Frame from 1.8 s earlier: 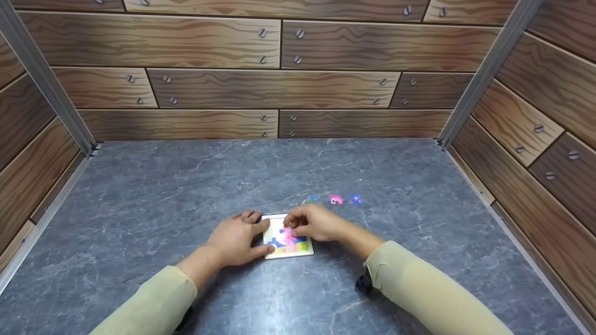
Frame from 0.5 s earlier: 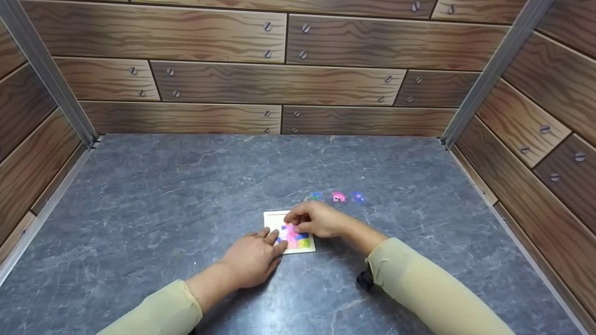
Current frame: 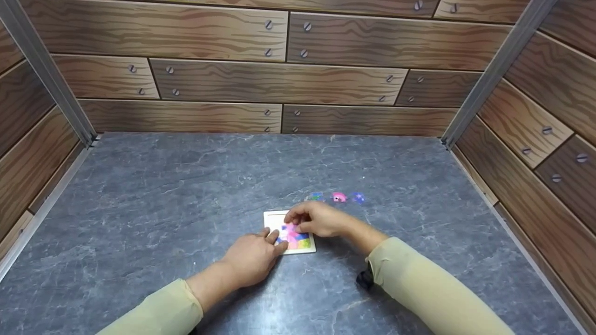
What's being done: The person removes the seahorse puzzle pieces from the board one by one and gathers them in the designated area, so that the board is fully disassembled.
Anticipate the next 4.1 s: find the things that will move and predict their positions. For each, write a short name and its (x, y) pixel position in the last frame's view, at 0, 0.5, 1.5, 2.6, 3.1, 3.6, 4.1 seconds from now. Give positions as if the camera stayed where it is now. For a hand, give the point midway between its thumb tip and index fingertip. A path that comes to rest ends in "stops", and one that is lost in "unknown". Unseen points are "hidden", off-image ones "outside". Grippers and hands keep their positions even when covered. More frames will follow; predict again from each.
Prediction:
pink puzzle piece: (291, 231) (291, 231) (290, 230) (289, 228) (294, 217) (314, 212) (330, 210)
right hand: (300, 230) (301, 230) (301, 229) (299, 230) (303, 218) (323, 213) (341, 213)

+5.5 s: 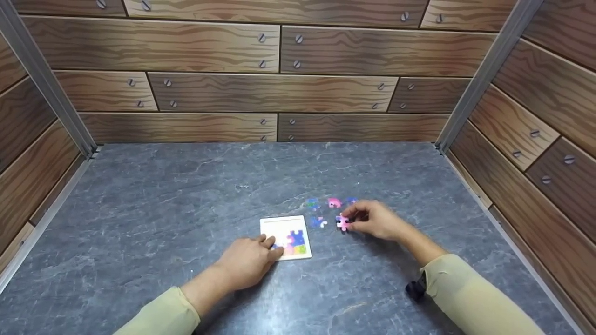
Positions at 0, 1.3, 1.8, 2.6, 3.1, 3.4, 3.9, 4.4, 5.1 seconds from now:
right hand: (353, 226) (349, 224) (348, 224) (348, 222) (332, 222) (322, 226) (312, 232) (307, 238) (306, 241)

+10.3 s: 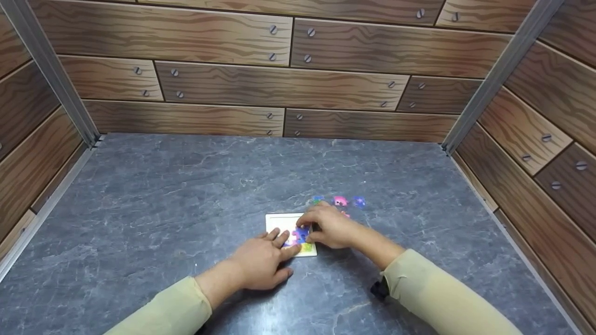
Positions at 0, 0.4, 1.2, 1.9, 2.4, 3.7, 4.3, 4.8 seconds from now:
blue puzzle piece: (303, 234) (304, 227) (324, 214) (348, 211) (358, 213) (366, 219) stops
right hand: (310, 235) (313, 229) (332, 217) (355, 214) (365, 216) (373, 222) stops

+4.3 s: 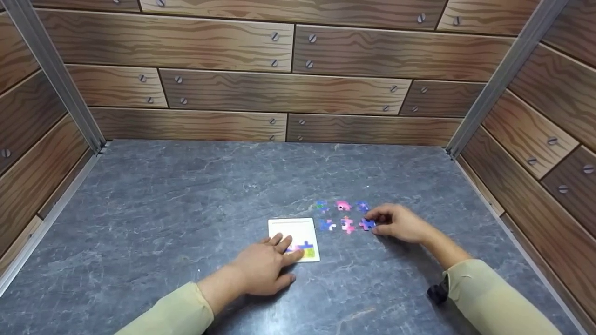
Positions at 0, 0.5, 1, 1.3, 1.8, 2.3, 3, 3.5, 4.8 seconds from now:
right hand: (375, 228) (375, 229) (375, 228) (375, 229) (376, 227) (376, 223) (347, 229) (309, 238) (293, 249)

